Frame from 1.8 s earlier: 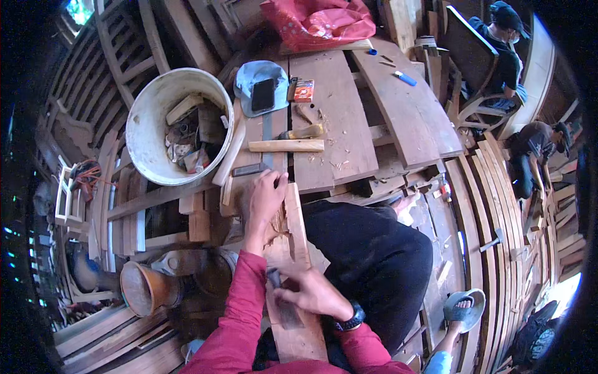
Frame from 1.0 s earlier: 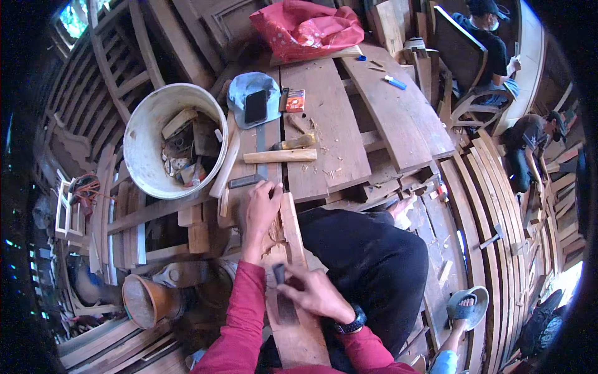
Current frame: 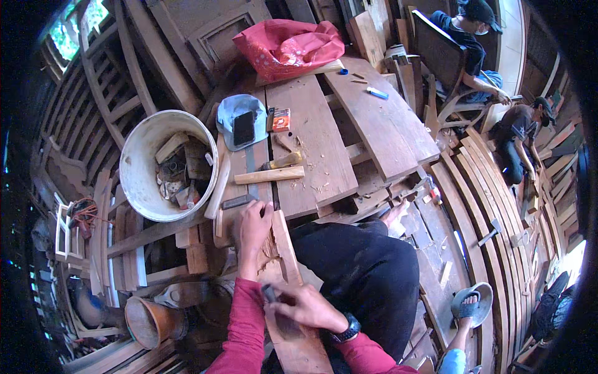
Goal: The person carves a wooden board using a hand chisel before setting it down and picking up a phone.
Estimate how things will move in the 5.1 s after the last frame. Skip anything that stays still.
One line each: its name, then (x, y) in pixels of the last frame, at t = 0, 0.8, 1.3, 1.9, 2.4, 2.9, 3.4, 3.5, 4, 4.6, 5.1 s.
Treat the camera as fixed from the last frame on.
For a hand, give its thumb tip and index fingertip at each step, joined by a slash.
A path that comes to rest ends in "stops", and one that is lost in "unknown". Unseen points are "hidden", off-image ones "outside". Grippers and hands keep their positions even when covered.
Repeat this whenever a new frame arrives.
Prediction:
right hand: (274, 303)/(268, 282) (269, 312)/(262, 289) (276, 299)/(277, 280) (273, 309)/(268, 288) (277, 298)/(278, 276) (275, 299)/(277, 281) (269, 310)/(264, 289) (273, 304)/(271, 282) (270, 305)/(266, 284) (274, 300)/(272, 277) (270, 315)/(264, 296)

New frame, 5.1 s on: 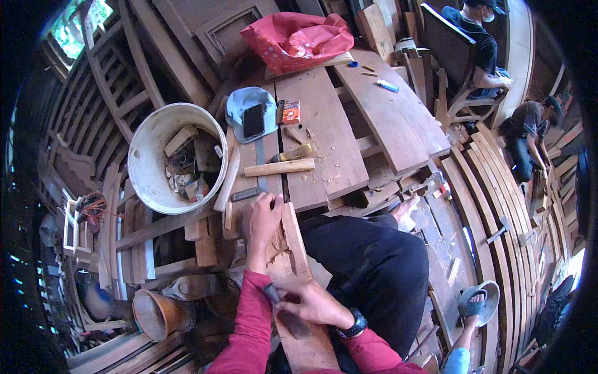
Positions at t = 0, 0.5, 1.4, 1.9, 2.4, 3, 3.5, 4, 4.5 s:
dark metal socket chisel: (285, 312) (285, 314) (283, 311) (284, 315) (288, 302) (285, 303) (291, 294) (290, 283) (288, 289)
left hand: (281, 195)/(274, 202) (281, 195)/(275, 202) (280, 194)/(273, 201) (281, 194)/(274, 201) (282, 195)/(275, 202) (290, 199)/(279, 204) (298, 194)/(286, 197) stops
right hand: (278, 308)/(273, 289) (282, 307)/(276, 287) (278, 307)/(274, 288) (276, 307)/(269, 287) (284, 294)/(282, 274) (276, 292)/(277, 280) (286, 280)/(283, 264) (284, 276)/(280, 249) (282, 283)/(278, 259)

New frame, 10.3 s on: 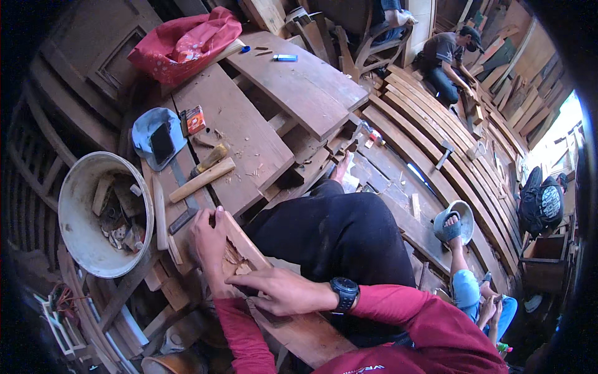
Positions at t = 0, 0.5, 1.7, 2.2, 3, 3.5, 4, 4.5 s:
dark metal socket chisel: (262, 305) (267, 317) (262, 300) (266, 295) (258, 284) (263, 293) (273, 317) (260, 297)
left hand: (219, 209)/(213, 218) (219, 209)/(214, 218) (229, 197)/(224, 205) (228, 197)/(226, 205) (226, 197)/(223, 206) (223, 201)/(213, 197) (212, 205)/(207, 204) (212, 202)/(205, 201)
right hand: (254, 302)/(230, 280) (256, 308)/(227, 289) (262, 292)/(237, 268) (265, 281)/(243, 257) (253, 273)/(232, 245) (255, 291)/(239, 269) (265, 306)/(241, 292) (257, 294)/(237, 272)

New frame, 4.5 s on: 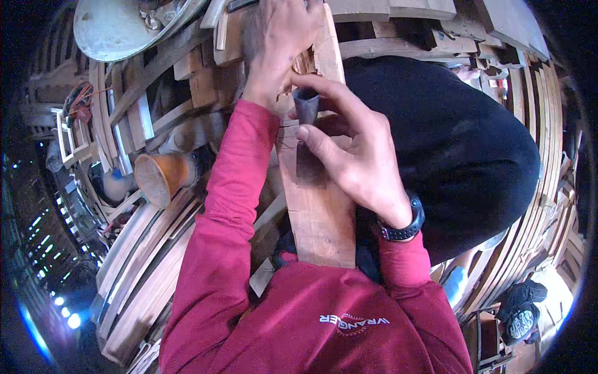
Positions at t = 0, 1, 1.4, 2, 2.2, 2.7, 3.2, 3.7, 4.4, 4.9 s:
dark metal socket chisel: (308, 137) (318, 128) (307, 151) (312, 147) (326, 131) (305, 173) (313, 163) (309, 177) (314, 173) (297, 166)
right hand: (307, 130)/(298, 84) (316, 115)/(316, 63) (306, 134)/(292, 87) (312, 130)/(299, 76) (329, 112)/(332, 51) (308, 151)/(290, 116) (315, 143)/(299, 106) (315, 162)/(297, 126) (318, 151)/(303, 117) (296, 147)/(281, 120)

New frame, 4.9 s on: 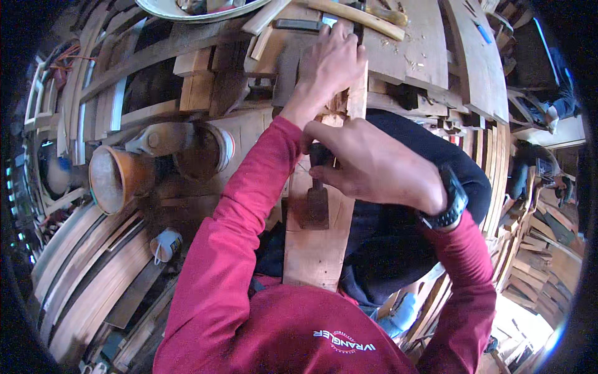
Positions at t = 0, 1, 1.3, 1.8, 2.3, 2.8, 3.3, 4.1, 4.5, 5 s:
dark metal socket chisel: (318, 187) (334, 205) (332, 191) (325, 175) (323, 185) (317, 203) (321, 179) (320, 179) (324, 175) (319, 189)
left hand: (363, 49)/(350, 42) (357, 44)/(344, 39) (356, 45)/(344, 40) (358, 43)/(345, 37) (358, 40)/(344, 32) (356, 44)/(345, 33) (361, 46)/(350, 34) (355, 42)/(343, 28) stops
right hand: (320, 169)/(312, 143) (328, 173)/(320, 156) (335, 153)/(337, 146) (327, 140)/(335, 130) (321, 148)/(328, 138) (319, 159)/(331, 156) (323, 134)/(331, 126) (321, 134)/(332, 128) (326, 127)/(336, 122) (320, 145)/(328, 143)

